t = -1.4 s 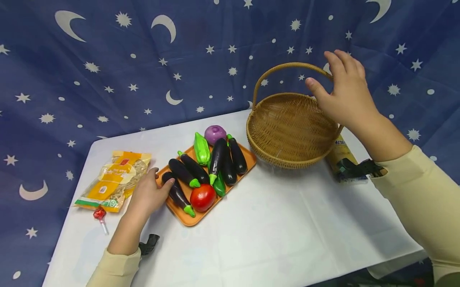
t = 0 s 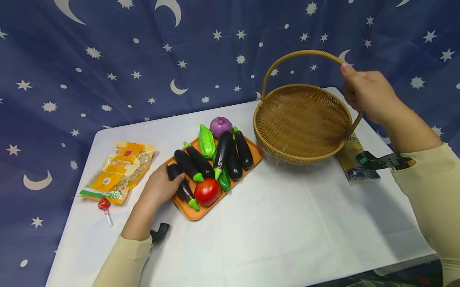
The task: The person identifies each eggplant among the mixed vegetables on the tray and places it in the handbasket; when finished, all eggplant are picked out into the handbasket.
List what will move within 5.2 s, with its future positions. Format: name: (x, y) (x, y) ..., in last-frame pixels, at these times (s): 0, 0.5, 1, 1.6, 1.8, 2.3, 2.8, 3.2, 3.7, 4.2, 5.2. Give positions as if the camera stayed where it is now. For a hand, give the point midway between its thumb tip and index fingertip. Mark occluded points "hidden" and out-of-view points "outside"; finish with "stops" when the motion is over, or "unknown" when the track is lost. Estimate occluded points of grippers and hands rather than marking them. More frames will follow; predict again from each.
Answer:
dark purple eggplant with green stem: (183, 187) (179, 186) (172, 178) (182, 155) (194, 147) (225, 133) (248, 126) (269, 122) (293, 119) (303, 124) (303, 136)
left hand: (174, 170) (172, 169) (165, 159) (178, 138) (190, 128) (225, 117) (252, 111) (275, 108) (301, 107) (311, 119) (307, 133)

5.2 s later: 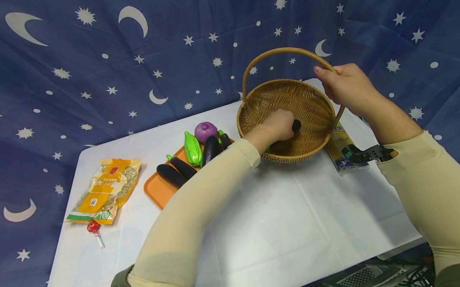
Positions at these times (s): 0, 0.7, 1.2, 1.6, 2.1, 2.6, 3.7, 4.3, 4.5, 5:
dark purple eggplant with green stem: (285, 132) (288, 141) (283, 143) stops
dark purple eggplant with green stem: (172, 176) (172, 176) (172, 176) (172, 176) (172, 176) (172, 176) (172, 176) (158, 179) (160, 180) (162, 177)
left hand: (290, 129) (291, 135) (285, 126) (282, 112) (249, 98) (204, 102) (159, 152) (169, 173) (169, 178) (170, 179)

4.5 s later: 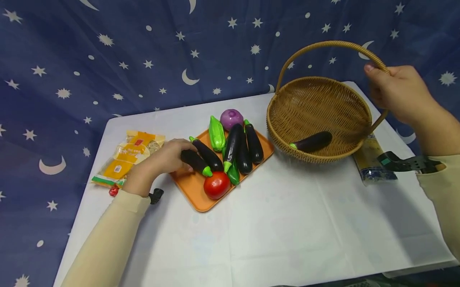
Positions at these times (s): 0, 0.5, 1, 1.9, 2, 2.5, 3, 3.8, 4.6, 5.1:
dark purple eggplant with green stem: (195, 162) (197, 159) (196, 147) (208, 118) (211, 115) (228, 102) (251, 95) (295, 93) (324, 111) (321, 121)
left hand: (194, 161) (195, 162) (194, 152) (204, 125) (206, 122) (221, 110) (241, 102) (281, 101) (314, 114) (312, 125)

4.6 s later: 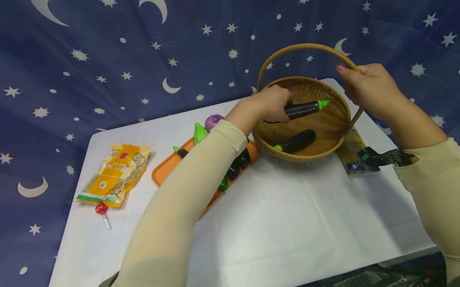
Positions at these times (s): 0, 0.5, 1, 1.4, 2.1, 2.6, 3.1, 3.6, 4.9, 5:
dark purple eggplant with green stem: (300, 110) (299, 120) (294, 127) (291, 131) (284, 133) stops
dark purple eggplant with green stem: (183, 154) (183, 154) (183, 154) (183, 154) (183, 154) (183, 154) (183, 154) (183, 154) (190, 165) (191, 165)
left hand: (292, 113) (292, 124) (287, 131) (286, 131) (279, 117) (253, 106) (206, 108) (182, 128) (194, 167) (195, 168)

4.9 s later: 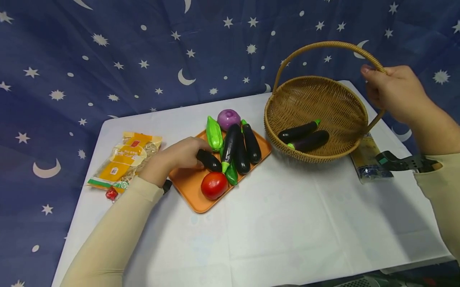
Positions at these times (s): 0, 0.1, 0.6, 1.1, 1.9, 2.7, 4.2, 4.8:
dark purple eggplant with green stem: (206, 158) (207, 158) (199, 152) (197, 140) (230, 114) (283, 101) (314, 127) (311, 128)
left hand: (206, 160) (207, 162) (203, 158) (202, 144) (235, 118) (287, 103) (317, 129) (313, 129)

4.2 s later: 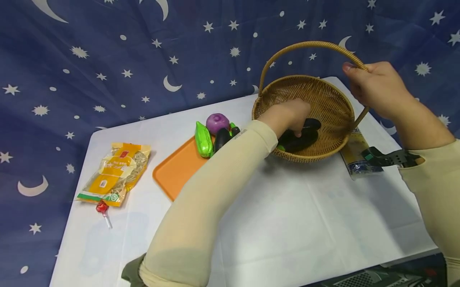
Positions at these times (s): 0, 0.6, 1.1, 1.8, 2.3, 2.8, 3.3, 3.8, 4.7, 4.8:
dark purple eggplant with green stem: (221, 140) (221, 140) (221, 140) (221, 140) (221, 140) (213, 151) (213, 150) (208, 148) (208, 125) (211, 121)
left hand: (303, 129) (298, 128) (278, 112) (225, 112) (215, 129) (224, 137) (222, 140) (217, 139) (218, 122) (220, 119)

